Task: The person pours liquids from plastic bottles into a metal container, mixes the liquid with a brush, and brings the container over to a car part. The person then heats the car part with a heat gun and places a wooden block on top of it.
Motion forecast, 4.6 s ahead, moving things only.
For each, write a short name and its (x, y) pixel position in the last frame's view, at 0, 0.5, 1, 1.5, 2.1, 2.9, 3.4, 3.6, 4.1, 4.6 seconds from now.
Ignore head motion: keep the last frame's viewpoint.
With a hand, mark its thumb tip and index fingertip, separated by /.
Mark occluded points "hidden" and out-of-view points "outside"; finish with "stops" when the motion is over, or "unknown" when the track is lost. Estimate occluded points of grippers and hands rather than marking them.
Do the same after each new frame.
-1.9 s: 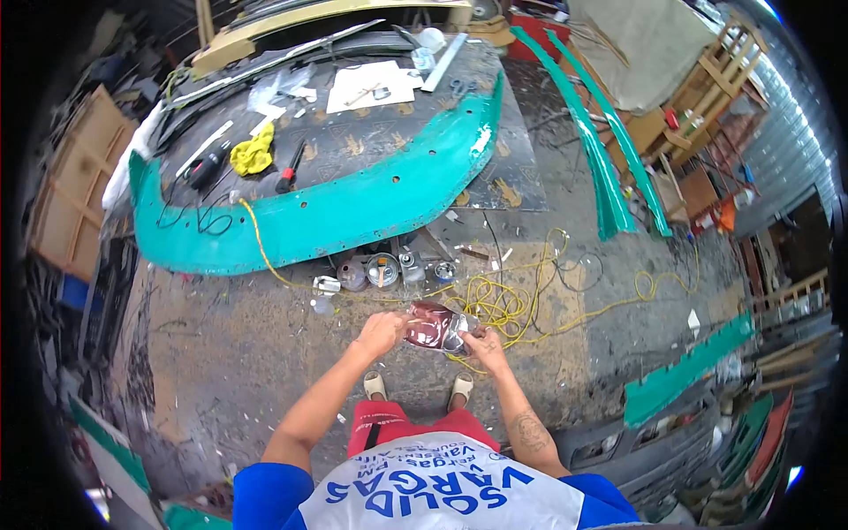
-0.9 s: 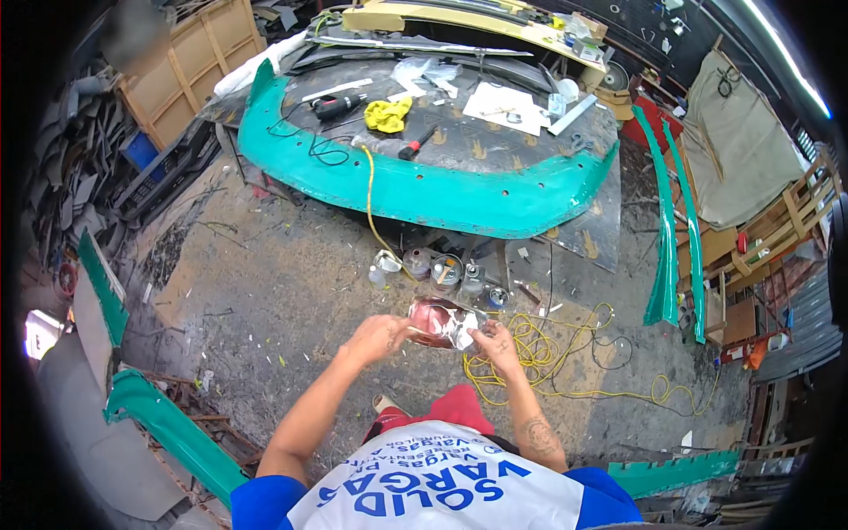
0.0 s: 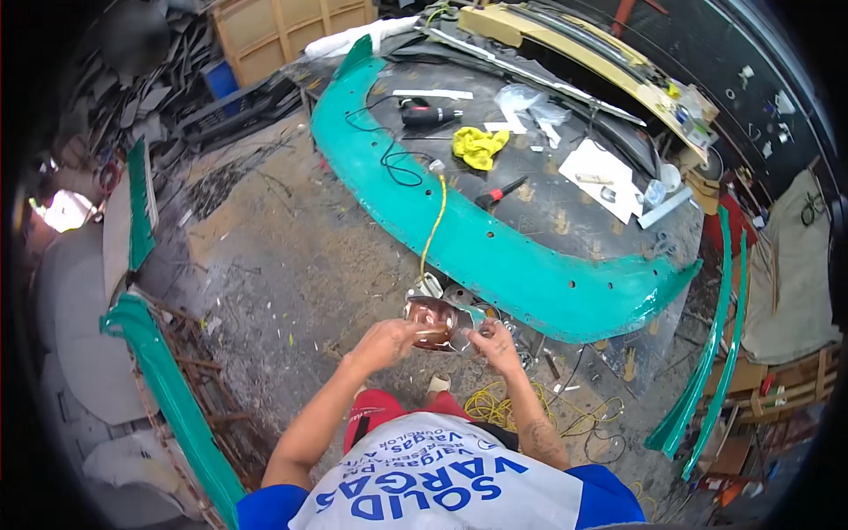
cut-open shiny mixing container: (441, 326) (420, 321) (406, 337) (449, 458) (516, 528) (534, 522) (578, 503) (604, 499) (633, 481) (666, 456)
small wooden-handled brush: (424, 331) (394, 321) (389, 341) (444, 455) outside (538, 522) (589, 500) (609, 496) (638, 484) (668, 467)
left hand: (411, 336)/(420, 326) (384, 324)/(385, 321) (374, 345)/(385, 341) (440, 448)/(449, 448) (505, 528)/outside (539, 520)/(540, 519) (588, 501)/(592, 499) (602, 499)/(604, 496) (635, 485)/(638, 482) (663, 473)/(666, 469)
right hand: (467, 333)/(477, 326) (445, 323)/(458, 312) (425, 354)/(444, 348) (452, 479)/(459, 475) outside outside (583, 523)/(583, 517) (610, 516)/(609, 509) (645, 497)/(643, 490) (681, 465)/(679, 452)

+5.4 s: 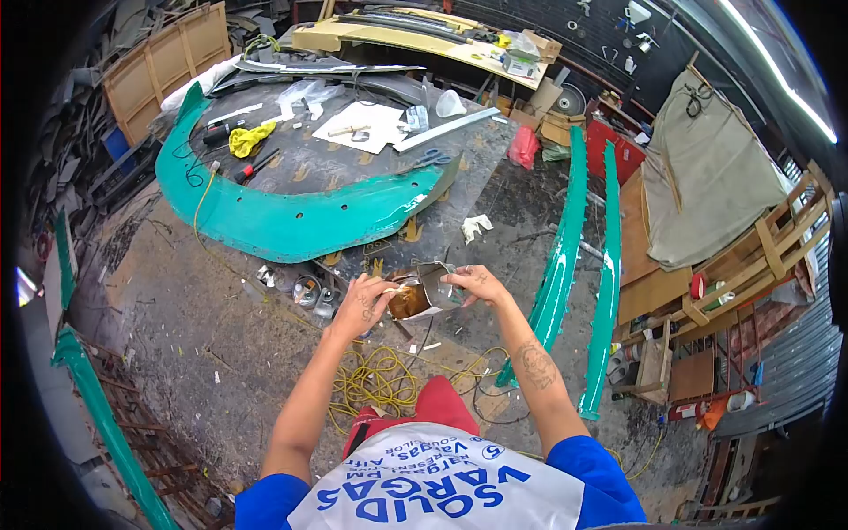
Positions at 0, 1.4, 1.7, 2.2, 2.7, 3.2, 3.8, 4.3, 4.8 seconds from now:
cut-open shiny mixing container: (423, 293) (403, 225) (405, 224) (408, 226) stops
small wooden-handled brush: (399, 290) (405, 231) (410, 229) (402, 222) (401, 235) (408, 232) (408, 232) (399, 227) (401, 221)
left hand: (391, 295)/(395, 290) (402, 234)/(403, 227) (412, 233)/(413, 227) (396, 232)/(399, 221) (398, 237)/(400, 235) (411, 239)/(413, 234) (406, 238)/(408, 233) (399, 236)/(400, 224) (401, 235)/(404, 223)
right hand: (445, 278)/(451, 279) (409, 200)/(407, 201) (412, 200)/(410, 198) (415, 201)/(412, 200) (414, 204)/(412, 203) stops

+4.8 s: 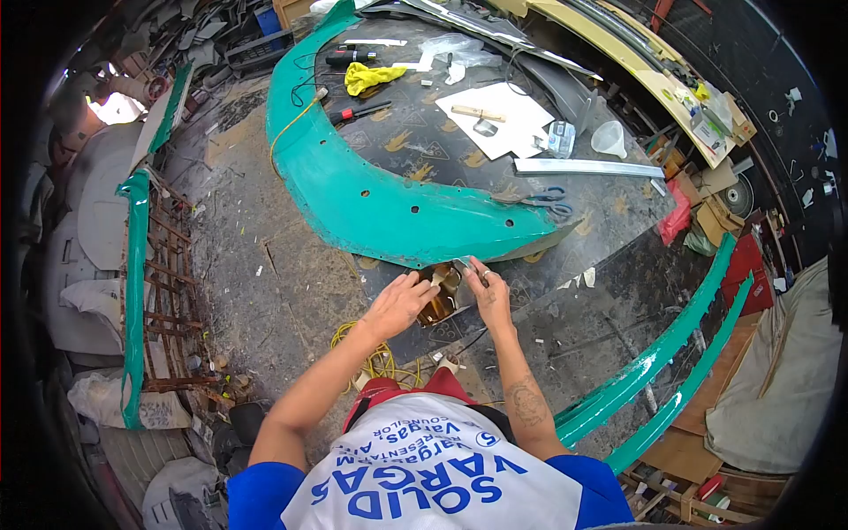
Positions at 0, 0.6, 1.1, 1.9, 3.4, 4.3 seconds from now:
small wooden-handled brush: (436, 285) (423, 299) (429, 291) (424, 297) (425, 291) (412, 293)
left hand: (425, 302)/(438, 289) (424, 300)/(425, 298) (418, 299)/(425, 294) (418, 307)/(429, 301) (417, 303)/(425, 297) (413, 300)/(416, 292)

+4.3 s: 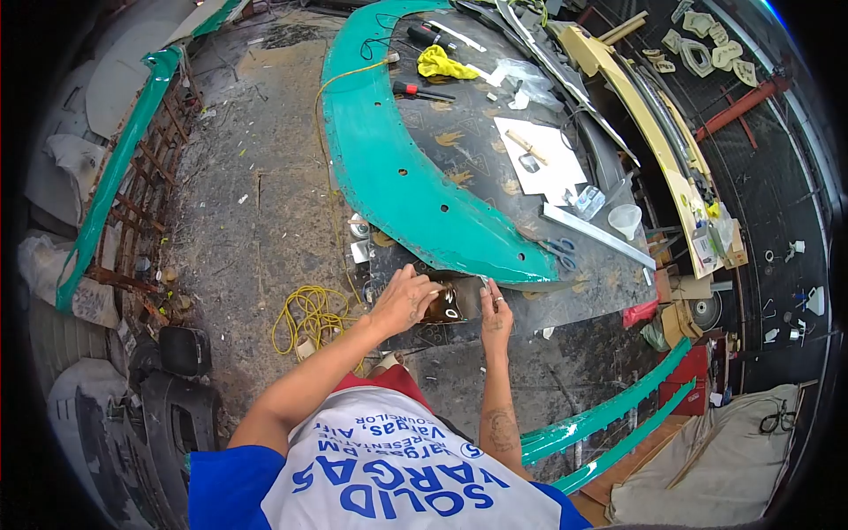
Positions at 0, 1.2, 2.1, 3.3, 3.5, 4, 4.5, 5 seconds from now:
cut-open shiny mixing container: (449, 301) (450, 299) (431, 299) (165, 206) (172, 172) (194, 88) (219, 37) (242, 1)
small wooden-handled brush: (436, 289) (443, 293) (405, 291) (141, 206) (151, 171) (182, 82) (212, 31) outside
left hand: (435, 296)/(439, 290) (433, 301)/(442, 293) (406, 297)/(404, 294) (139, 208)/(143, 204) (149, 172)/(152, 171) (179, 83)/(183, 82) (210, 31)/(212, 32) outside
right hand: (486, 291)/(491, 281) (483, 292)/(492, 282) (465, 303)/(472, 288) (174, 200)/(187, 188) (183, 167)/(194, 155) (202, 83)/(213, 77) (223, 33)/(232, 31) outside

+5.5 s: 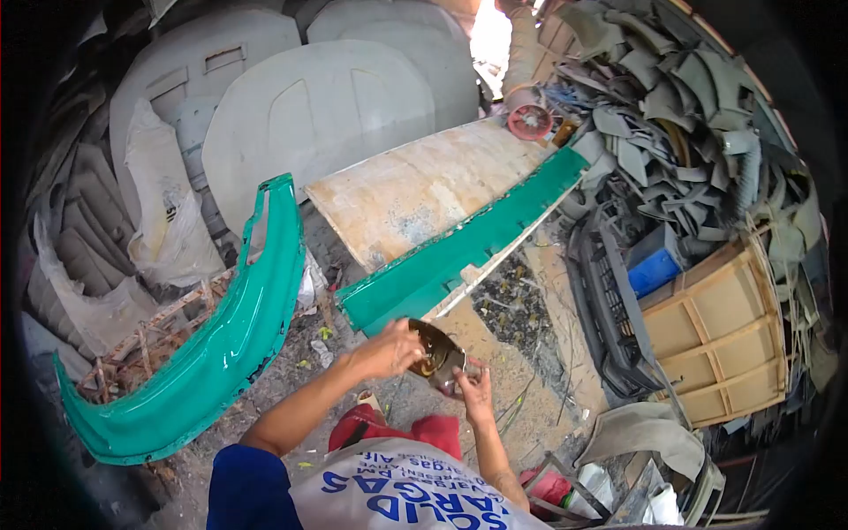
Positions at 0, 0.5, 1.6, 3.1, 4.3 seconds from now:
cut-open shiny mixing container: (437, 358) (407, 260) (386, 243) stops
small wooden-handled brush: (420, 356) (396, 252) (379, 229) stops
left hand: (416, 356)/(422, 352) (395, 252)/(397, 249) (376, 226)/(377, 230) (375, 226)/(378, 230) (377, 233)/(376, 238)
right hand: (456, 372)/(469, 361) (426, 269)/(439, 262) (396, 251)/(414, 258) stops

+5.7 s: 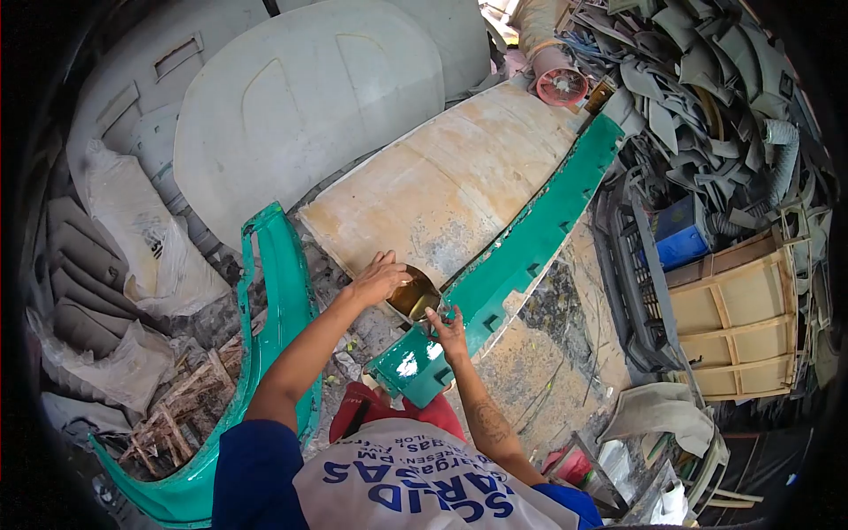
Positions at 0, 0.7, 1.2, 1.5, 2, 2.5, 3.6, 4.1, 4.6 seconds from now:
small wooden-handled brush: (403, 281) (405, 291) (406, 282) (404, 288) (412, 304) (410, 287) (409, 287) (395, 284) (399, 284)
left hand: (404, 283)/(407, 283) (405, 286)/(403, 292) (406, 278)/(407, 281) (404, 288)/(406, 290) (412, 297)/(414, 299) (408, 288)/(406, 290) (404, 286)/(406, 291) (398, 284)/(398, 287) (399, 283)/(397, 286)

